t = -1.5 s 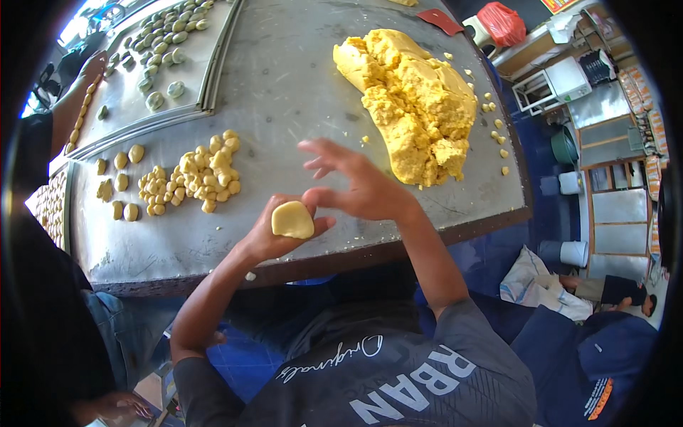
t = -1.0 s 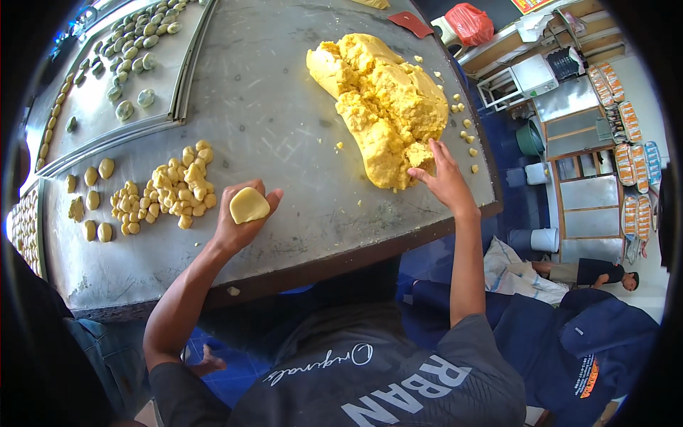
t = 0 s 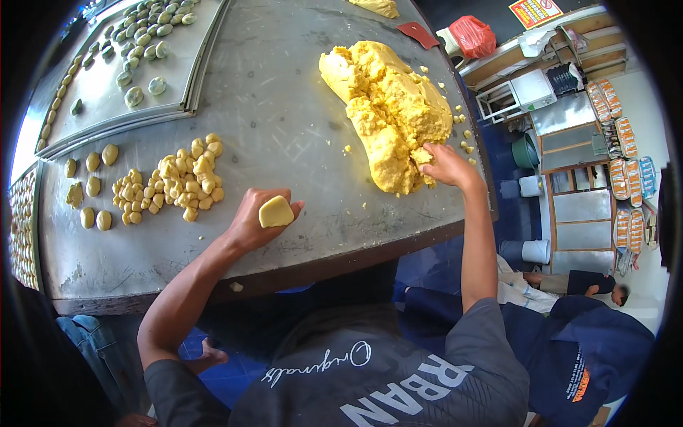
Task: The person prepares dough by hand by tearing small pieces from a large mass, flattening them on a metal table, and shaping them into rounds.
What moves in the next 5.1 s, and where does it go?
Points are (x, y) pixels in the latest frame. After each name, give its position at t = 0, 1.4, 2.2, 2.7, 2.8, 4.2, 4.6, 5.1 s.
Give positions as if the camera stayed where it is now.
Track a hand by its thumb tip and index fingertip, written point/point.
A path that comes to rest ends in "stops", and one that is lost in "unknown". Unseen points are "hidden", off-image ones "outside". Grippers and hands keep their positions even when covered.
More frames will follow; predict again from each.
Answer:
flat pale dough wrapper: (275, 211) (284, 221) stops
round lump of yellow filling: hidden hidden hidden hidden hidden (431, 136) (438, 132) (314, 168)
left hand: (301, 205)/(278, 214) (305, 216)/(286, 222) stops
right hand: (422, 166)/(427, 148) (447, 150)/(446, 144) (434, 149)/(432, 138) (445, 148)/(446, 132) (440, 143)/(440, 127) (433, 140)/(433, 129) (436, 125)/(432, 119) (317, 171)/(314, 157)

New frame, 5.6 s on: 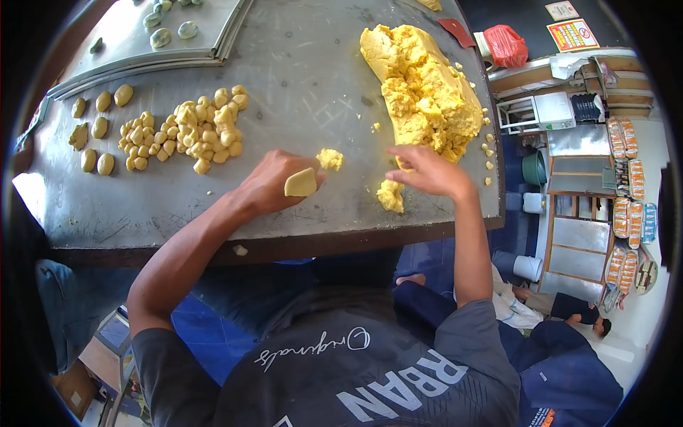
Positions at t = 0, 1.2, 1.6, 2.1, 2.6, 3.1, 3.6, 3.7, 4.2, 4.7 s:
flat pale dough wrapper: (301, 183) (304, 184) (300, 177) (299, 174) (299, 175) (300, 176) (298, 172) (302, 170) (300, 171) (295, 170)
ragged chunk of yellow filling: (391, 195) (392, 153) (379, 161) stops
small piece of yellow filling: hidden hidden (360, 149) (360, 143) (364, 140) (376, 133) (368, 138) stops
right hand: (388, 175)/(386, 152) (404, 152)/(405, 138) (367, 152)/(365, 143) (366, 144)/(364, 135) (373, 141)/(371, 137) (384, 135)/(384, 128) (335, 156)/(333, 138) (333, 159)/(330, 138) (352, 154)/(339, 140) (326, 172)/(324, 148)

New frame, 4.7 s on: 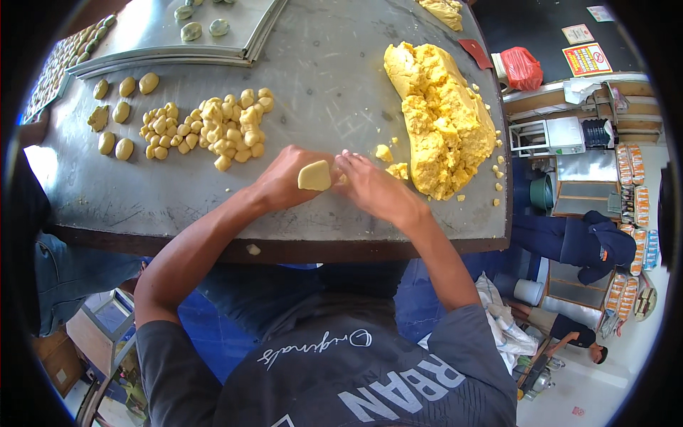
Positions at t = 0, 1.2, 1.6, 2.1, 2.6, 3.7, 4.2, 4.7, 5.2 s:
round lump of yellow filling: (343, 177) (359, 179) (356, 181) (361, 178) (358, 177) hidden (355, 173) stops
right hand: (342, 181)/(342, 158) (357, 192)/(360, 164) (364, 185)/(360, 175) (361, 196)/(364, 163) (359, 186)/(355, 174) (338, 186)/(353, 160) (346, 179)/(358, 151) (353, 187)/(346, 161) (347, 188)/(341, 171)

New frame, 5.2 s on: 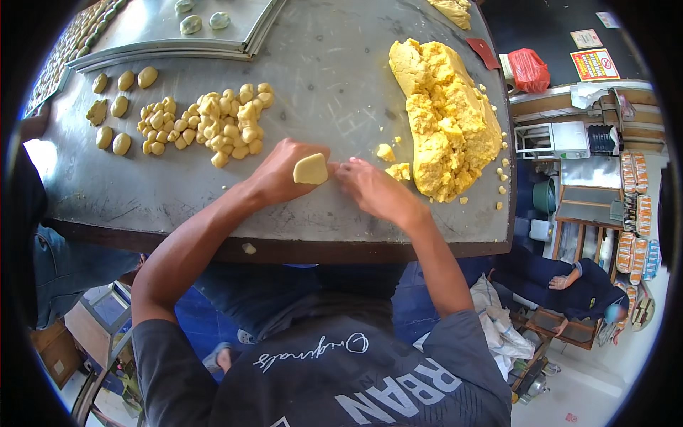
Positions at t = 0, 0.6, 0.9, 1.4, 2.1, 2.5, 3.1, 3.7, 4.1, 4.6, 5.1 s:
flat pale dough wrapper: (311, 169) (303, 152) (303, 154) (303, 154) (300, 156) (295, 161) (308, 162) (315, 167) (312, 171) (310, 157) (311, 167)
round lump of yellow filling: (351, 173) (353, 170) (355, 172) (363, 164) (306, 157) (309, 158) (314, 160) (316, 166) (313, 162) stops
left hand: (334, 168)/(309, 170) (333, 157)/(304, 162) (333, 158)/(308, 162) (333, 160)/(306, 163) (329, 175)/(325, 148) (322, 168)/(314, 146) (321, 174)/(325, 161) (330, 178)/(328, 164) (331, 181)/(328, 167) (330, 166)/(327, 154) (329, 176)/(322, 167)
right hand: (344, 187)/(338, 170) (353, 184)/(349, 162) (352, 186)/(355, 153) (359, 175)/(356, 158) (303, 170)/(307, 145) (297, 177)/(300, 147) (298, 170)/(307, 138) (320, 160)/(321, 126) (304, 166)/(300, 148) (332, 142)/(316, 127) (305, 162)/(298, 151)

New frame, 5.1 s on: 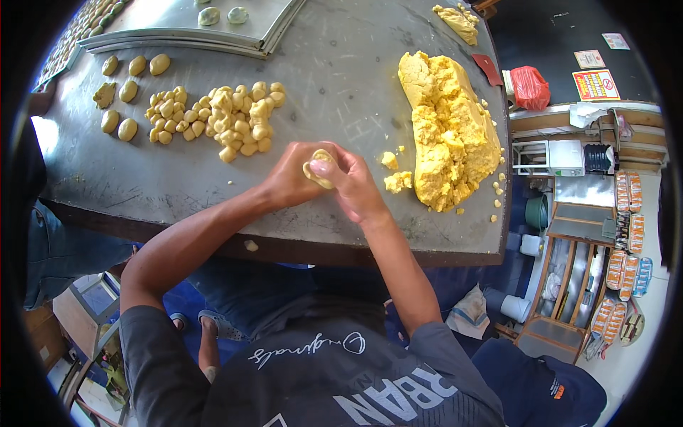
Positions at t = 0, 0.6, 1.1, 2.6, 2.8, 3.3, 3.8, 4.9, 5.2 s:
small piece of yellow filling: (390, 160) (390, 160) (390, 160) (390, 160) (388, 158) (378, 157) (359, 162) (385, 156) (378, 151)
right hand: (316, 163)/(308, 151) (335, 184)/(321, 142) (328, 184)/(324, 142) (388, 160)/(403, 147) (389, 164)/(400, 163) (385, 161)/(387, 166) (369, 166)/(371, 159) (405, 163)/(408, 162) (409, 166)/(411, 165)

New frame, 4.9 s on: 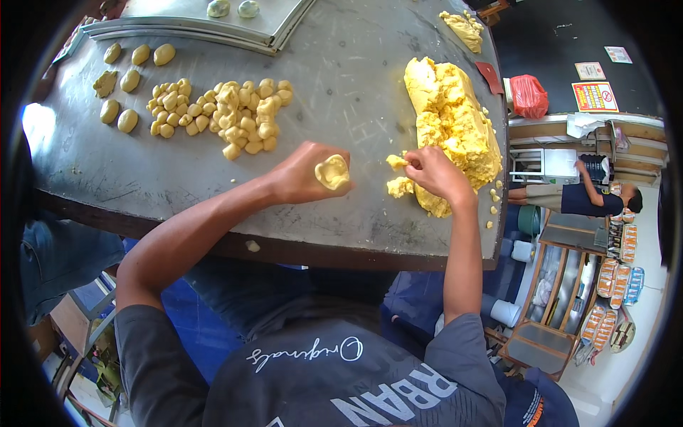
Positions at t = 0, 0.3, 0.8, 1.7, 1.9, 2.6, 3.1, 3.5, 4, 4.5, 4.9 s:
flat pale dough wrapper: (332, 172) (333, 170) (331, 173) (333, 175) (331, 166) (331, 170) (325, 164) (325, 164) (326, 170) (331, 181) (326, 189)
left hand: (355, 186)/(335, 179) (354, 185)/(335, 178) (351, 185)/(340, 177) (345, 187)/(344, 173) (347, 184)/(343, 167) (349, 182)/(340, 172) (348, 179)/(341, 169) (350, 177)/(337, 170) (348, 187)/(340, 175) (350, 194)/(340, 184) (346, 197)/(344, 185)
right hand: (409, 168)/(412, 168) (414, 172)/(415, 171) (335, 172)/(348, 126) (345, 180)/(346, 130) (341, 189)/(342, 137) (358, 167)/(344, 130) (342, 156)/(329, 140) (331, 156)/(335, 133) (337, 160)/(325, 138) (347, 152)/(334, 136) (327, 176)/(326, 146)

